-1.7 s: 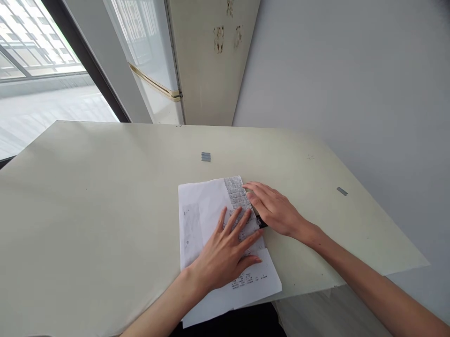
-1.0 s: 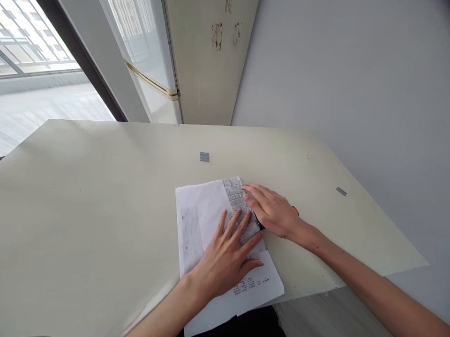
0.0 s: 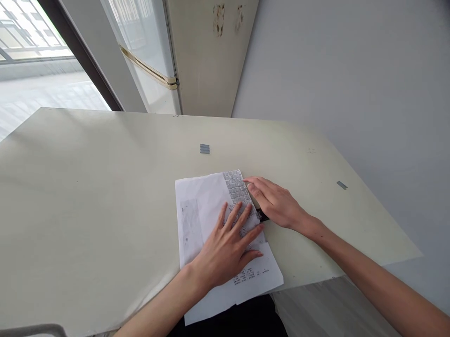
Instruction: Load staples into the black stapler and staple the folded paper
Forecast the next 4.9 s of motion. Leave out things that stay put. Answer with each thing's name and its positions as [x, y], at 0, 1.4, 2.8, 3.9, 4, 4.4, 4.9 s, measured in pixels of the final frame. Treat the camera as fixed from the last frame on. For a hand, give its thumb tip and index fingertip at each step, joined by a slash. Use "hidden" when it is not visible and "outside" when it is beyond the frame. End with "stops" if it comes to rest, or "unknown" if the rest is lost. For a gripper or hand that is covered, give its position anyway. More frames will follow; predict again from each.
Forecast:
black stapler with orange button: [273, 213] [281, 209] stops
folded white paper with writing: [221, 242] [221, 242] [213, 235] [204, 240] [203, 240] [203, 243] [195, 234]
left hand: [262, 255]/[265, 226] [262, 252]/[264, 224] [240, 237]/[251, 215] [180, 212]/[175, 184] [176, 212]/[170, 185] [176, 211]/[168, 185] [176, 203]/[169, 183]
right hand: [251, 186]/[242, 183] [243, 193]/[237, 181] [301, 200]/[283, 204] [293, 208]/[282, 202] [287, 215]/[281, 202] [283, 215]/[280, 204] [284, 214]/[280, 204]

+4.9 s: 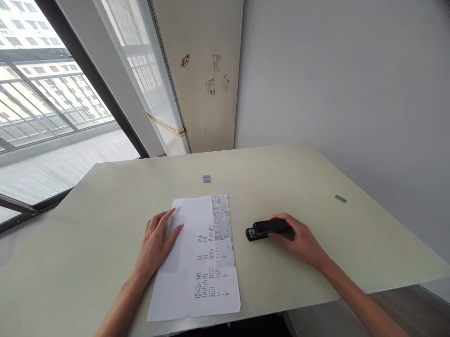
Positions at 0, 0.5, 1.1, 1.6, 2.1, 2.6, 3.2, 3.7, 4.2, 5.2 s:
black stapler with orange button: [270, 228] [270, 229] [270, 228] [270, 228] [272, 227] [265, 219] [243, 234] [255, 245] [290, 231] [241, 192]
silver staple strip: hidden hidden hidden hidden hidden hidden hidden [221, 225] [218, 218] [191, 217]
left hand: [180, 226]/[176, 210] [180, 215]/[172, 202] [190, 222]/[187, 208] [253, 240]/[252, 228] [249, 237]/[249, 231] [212, 202]/[231, 205] [223, 212]/[227, 212] [230, 210]/[233, 209] [224, 204]/[230, 208] [211, 214]/[217, 212]
right hand: [271, 233]/[271, 224] [271, 232]/[271, 223] [280, 222]/[272, 219] [287, 214]/[277, 214] [278, 223]/[273, 218] [263, 222]/[266, 217] [252, 233]/[236, 237] [264, 249]/[246, 257] [298, 235]/[286, 230] [236, 195]/[241, 189]

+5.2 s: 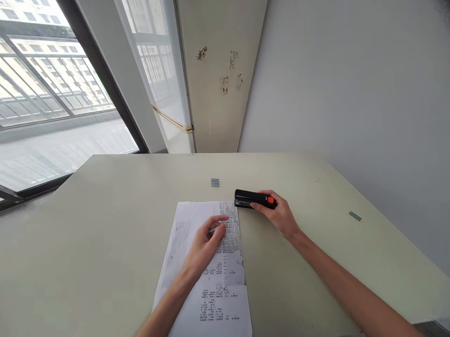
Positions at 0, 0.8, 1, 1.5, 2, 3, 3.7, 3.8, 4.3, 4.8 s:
black stapler with orange button: [255, 199] [227, 189] [227, 189] [227, 189] [227, 189] [229, 188] [288, 237] [286, 237] stops
silver staple strip: [213, 230] [212, 234] [234, 243] [322, 227] [357, 218] [361, 220] stops
left hand: [226, 224]/[229, 220] [206, 220]/[220, 216] [224, 224]/[242, 226] [232, 237]/[230, 227] [198, 241]/[196, 221] [230, 188]/[230, 184] [289, 242]/[288, 234] [286, 243]/[284, 230] [269, 243]/[265, 239] [248, 238]/[246, 227]
right hand: [252, 203]/[255, 197] [232, 207]/[230, 195] [242, 247]/[233, 241] [327, 234]/[318, 228] [360, 220]/[356, 217] [324, 231]/[318, 222] [304, 221]/[292, 221] [301, 221]/[289, 221] [302, 223]/[290, 222] [284, 242]/[282, 236]

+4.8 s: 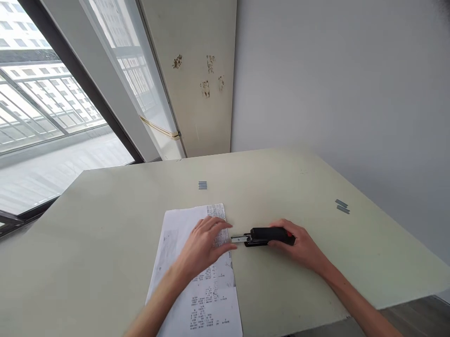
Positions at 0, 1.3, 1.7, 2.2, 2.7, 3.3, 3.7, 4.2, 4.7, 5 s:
silver staple strip: [202, 188] [228, 220] [234, 230] [240, 237] [239, 237] [239, 237] [240, 238] [249, 245] hidden hidden
left hand: [232, 238]/[230, 228] [230, 218]/[235, 222] [240, 231]/[240, 225] [239, 238]/[239, 234] [239, 239]/[240, 236] [239, 240]/[239, 238] [241, 243]/[241, 236] [250, 254]/[246, 249] [256, 246]/[251, 237] [256, 246]/[250, 237]

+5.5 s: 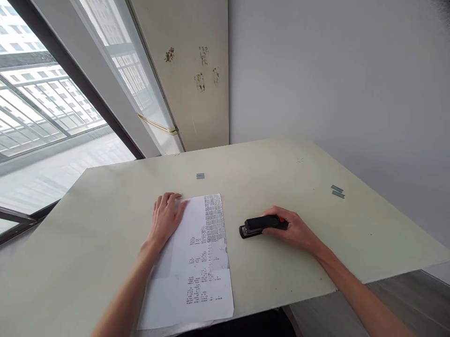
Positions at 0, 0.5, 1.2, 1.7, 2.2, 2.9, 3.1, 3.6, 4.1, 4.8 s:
folded white paper with writing: [189, 258] [189, 258] [189, 258] [193, 263] [211, 253] [211, 259] [216, 256] stops
left hand: [186, 201]/[184, 198] [194, 191]/[194, 188] [200, 198]/[197, 193] [200, 198]/[192, 205] [209, 193]/[201, 200] [241, 278]/[245, 246] [245, 273]/[249, 242] stops
right hand: [263, 228]/[263, 223] [263, 228]/[263, 223] [262, 200]/[253, 209] [235, 201]/[230, 203] stops

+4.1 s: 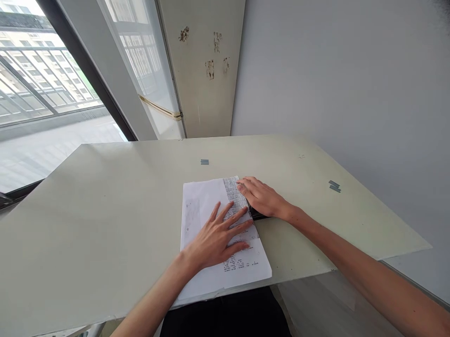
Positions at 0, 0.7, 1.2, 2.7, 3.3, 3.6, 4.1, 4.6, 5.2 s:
black stapler with orange button: [264, 213] [265, 213] [265, 214] [265, 214] [275, 209] [264, 211] [277, 207] stops
folded white paper with writing: [219, 234] [219, 234] [220, 235] [222, 234] [222, 234] [211, 237] [201, 232] [196, 220] [206, 216]
right hand: [240, 186]/[235, 184] [242, 185]/[236, 185] [243, 184]/[237, 184] [241, 187]/[236, 186] [238, 193]/[234, 184] [255, 194]/[248, 192] [282, 209]/[276, 201] [288, 205]/[282, 199] [283, 208]/[279, 199]

